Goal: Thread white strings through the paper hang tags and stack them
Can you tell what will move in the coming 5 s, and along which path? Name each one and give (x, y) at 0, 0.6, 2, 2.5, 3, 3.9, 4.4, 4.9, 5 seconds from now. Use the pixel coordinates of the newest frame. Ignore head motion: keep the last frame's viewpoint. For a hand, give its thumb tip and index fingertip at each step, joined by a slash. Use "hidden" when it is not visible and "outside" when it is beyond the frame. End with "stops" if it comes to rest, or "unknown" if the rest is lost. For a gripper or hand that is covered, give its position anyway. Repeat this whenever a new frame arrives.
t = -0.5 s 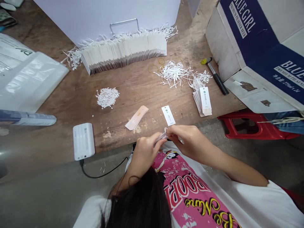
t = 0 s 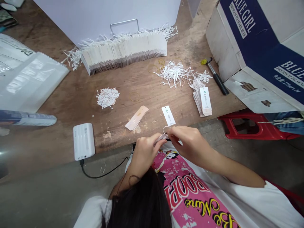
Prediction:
white paper hang tag: (161, 137) (163, 139) (162, 138) (163, 139) (165, 143) (168, 141) (180, 130) (208, 106) (207, 103)
white string: (165, 129) (167, 130) (168, 134) (171, 136) (172, 139) (179, 136) (199, 126) (217, 78) (212, 75)
left hand: (165, 139)/(161, 145) (167, 140)/(163, 144) (167, 141)/(159, 147) (171, 142)/(163, 147) (174, 146)/(161, 152) (175, 140)/(173, 146) (189, 129)/(186, 135) (209, 113)/(209, 116) (210, 110)/(210, 115)
right hand: (172, 136)/(173, 142) (175, 139)/(172, 144) (172, 139)/(173, 141) (174, 142)/(179, 140) (173, 144)/(181, 141) (182, 142)/(185, 142) (213, 122)/(206, 122) (223, 65)/(217, 67) (216, 64)/(211, 66)

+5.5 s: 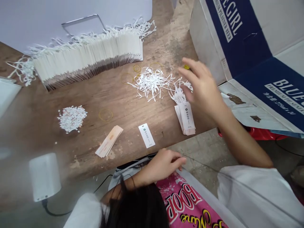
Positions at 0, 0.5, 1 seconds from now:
white paper hang tag: (147, 136) (149, 149) (128, 157)
peach paper tag: (110, 141) (112, 139) (115, 170)
left hand: (184, 155)/(184, 164) (109, 141)/(108, 137) (110, 156)/(115, 146)
right hand: (179, 91)/(172, 79) (156, 166)/(146, 165) (134, 179)/(119, 186)

